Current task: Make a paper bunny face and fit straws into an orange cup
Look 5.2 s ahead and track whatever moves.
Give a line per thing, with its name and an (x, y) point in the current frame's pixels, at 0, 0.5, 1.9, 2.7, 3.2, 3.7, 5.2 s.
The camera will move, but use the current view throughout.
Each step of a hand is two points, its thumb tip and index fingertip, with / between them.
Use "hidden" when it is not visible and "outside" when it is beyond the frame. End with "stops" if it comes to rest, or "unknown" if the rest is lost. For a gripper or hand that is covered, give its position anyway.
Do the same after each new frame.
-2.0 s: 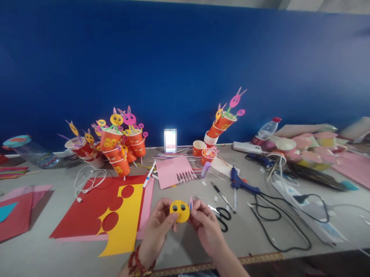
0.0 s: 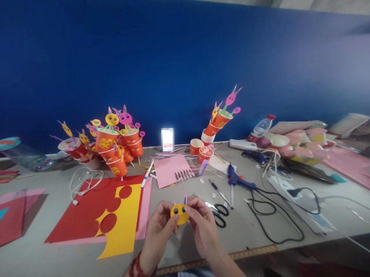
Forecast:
yellow paper bunny face: (180, 214) (180, 214) (162, 206) (160, 206) (177, 219) (184, 222) (185, 220)
pink and blue paper ear: (185, 199) (185, 198) (164, 192) (163, 193) (184, 206) (192, 210) (193, 207)
pink and blue paper ear: (175, 202) (175, 202) hidden hidden (184, 203) stops
left hand: (179, 212)/(175, 212) (179, 212)/(175, 212) (160, 206)/(158, 206) (158, 205)/(156, 206) (176, 215)/(173, 218) (183, 219)/(179, 222) (184, 216)/(180, 219)
right hand: (186, 207)/(188, 209) (185, 205)/(187, 208) (179, 210)/(176, 209) (180, 211)/(176, 210) (185, 195)/(188, 197) (185, 199)/(188, 201) (189, 194)/(185, 197)

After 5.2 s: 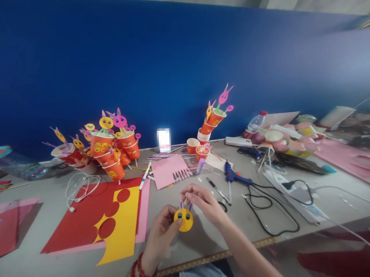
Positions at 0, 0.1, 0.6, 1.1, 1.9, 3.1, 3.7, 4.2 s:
yellow paper bunny face: (183, 220) (183, 219) (181, 214) (183, 214) (183, 215) (183, 216) (183, 214) (183, 212)
pink and blue paper ear: (191, 206) (190, 205) (187, 199) (188, 200) (188, 201) (188, 201) (190, 199) (191, 198)
left hand: (183, 216)/(179, 219) (182, 215)/(179, 218) (181, 212)/(179, 212) (181, 206)/(180, 208) (181, 206)/(180, 211) (181, 209)/(180, 211) (166, 202)/(165, 220) (169, 203)/(172, 211)
right hand: (186, 193)/(182, 197) (189, 194)/(185, 194) (186, 211)/(188, 212) (187, 211)/(191, 215) (186, 211)/(191, 217) (187, 213)/(191, 217) (188, 212)/(192, 214) (189, 210)/(192, 212)

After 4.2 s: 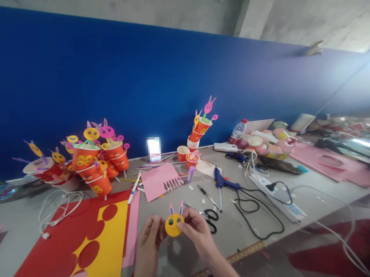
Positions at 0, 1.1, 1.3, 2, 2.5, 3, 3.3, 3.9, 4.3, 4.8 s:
yellow paper bunny face: (174, 225) (170, 230) stops
pink and blue paper ear: (181, 209) (174, 213) stops
pink and blue paper ear: (171, 209) (164, 215) stops
left hand: (159, 217)/(162, 224) (164, 224)/(165, 223) (164, 222)/(164, 220) (165, 223)/(164, 221) stops
right hand: (179, 223)/(183, 224) (173, 228)/(178, 230) (173, 228)/(177, 230) (173, 227)/(178, 230) (173, 225)/(176, 230) (173, 221)/(176, 226) stops

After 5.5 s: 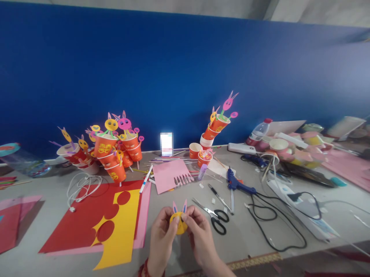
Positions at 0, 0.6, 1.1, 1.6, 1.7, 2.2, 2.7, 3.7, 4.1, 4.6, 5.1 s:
yellow paper bunny face: (179, 223) (179, 223) (177, 220) (178, 218) (177, 218) (175, 215) (176, 215) (170, 219) stops
pink and blue paper ear: (185, 207) (185, 207) (181, 205) (182, 202) (181, 202) (178, 199) (179, 200) (172, 206) stops
pink and blue paper ear: (175, 209) (174, 208) (170, 207) (172, 203) (172, 203) (169, 202) (171, 201) (165, 208) stops
left hand: (178, 215)/(176, 219) (178, 215)/(176, 219) (175, 214)/(173, 218) (169, 215)/(171, 219) (171, 216)/(172, 221) (169, 214)/(169, 219) (169, 214)/(168, 219) (169, 241)/(176, 232) (158, 222)/(165, 212) (149, 182)/(154, 182) (153, 184)/(157, 184)
right hand: (183, 214)/(186, 221) (183, 214)/(186, 221) (189, 213)/(184, 213) (185, 214)/(187, 220) (185, 214)/(187, 220) (188, 211)/(188, 223) (182, 213)/(184, 223) (220, 192)/(219, 195) (184, 197)/(178, 192) (176, 190)/(170, 184) (178, 187)/(173, 180)

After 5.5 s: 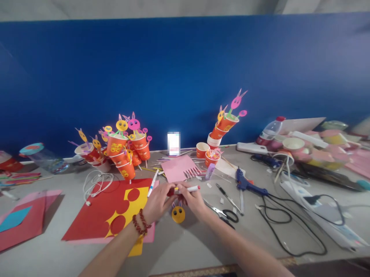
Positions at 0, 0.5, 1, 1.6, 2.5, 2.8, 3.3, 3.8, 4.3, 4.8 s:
white marker with red end: (189, 189) (193, 214) (204, 212) (198, 219) (199, 220) (198, 220) (198, 219) (196, 219) (196, 215) (191, 217)
red marker cap: (176, 190) (175, 211) (173, 237) (176, 242) stops
left hand: (176, 195)/(177, 192) (178, 221)/(175, 236) (173, 238)/(174, 236) (175, 241)/(177, 239) (175, 241)/(177, 238) (175, 241)/(177, 238) (176, 241)/(177, 237) (176, 240)/(177, 238) (174, 241)/(175, 239) (174, 240)/(177, 236)
right hand: (178, 185)/(171, 187) (184, 204)/(180, 220) (199, 205)/(195, 209) (187, 216)/(188, 221) (188, 216)/(188, 221) (188, 216)/(188, 221) (188, 216)/(188, 221) (188, 215)/(189, 221) (186, 213)/(187, 217) (183, 216)/(183, 221)

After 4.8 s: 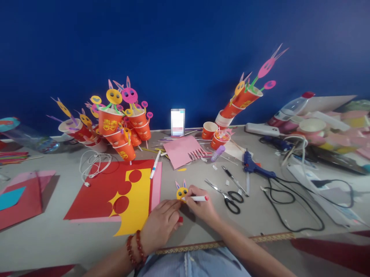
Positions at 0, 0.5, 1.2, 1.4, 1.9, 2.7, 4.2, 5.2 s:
white marker with red end: (197, 199) (199, 197) (195, 199) (194, 199) (196, 199) (203, 195) (215, 206) (201, 236)
red marker cap: (180, 220) (180, 220) (180, 220) (180, 220) (180, 220) (179, 217) (192, 213) hidden
left hand: (180, 219)/(182, 216) (180, 219)/(182, 216) (180, 219)/(181, 216) (180, 219)/(182, 216) (180, 220)/(182, 216) (180, 217)/(184, 212) (193, 216)/(194, 216) (181, 229)/(185, 231)
right hand: (188, 197)/(189, 202) (188, 195)/(190, 201) (187, 197)/(187, 202) (186, 197)/(187, 202) (188, 196)/(189, 202) (192, 190)/(193, 195) (207, 200)/(203, 210) (192, 237)/(205, 240)

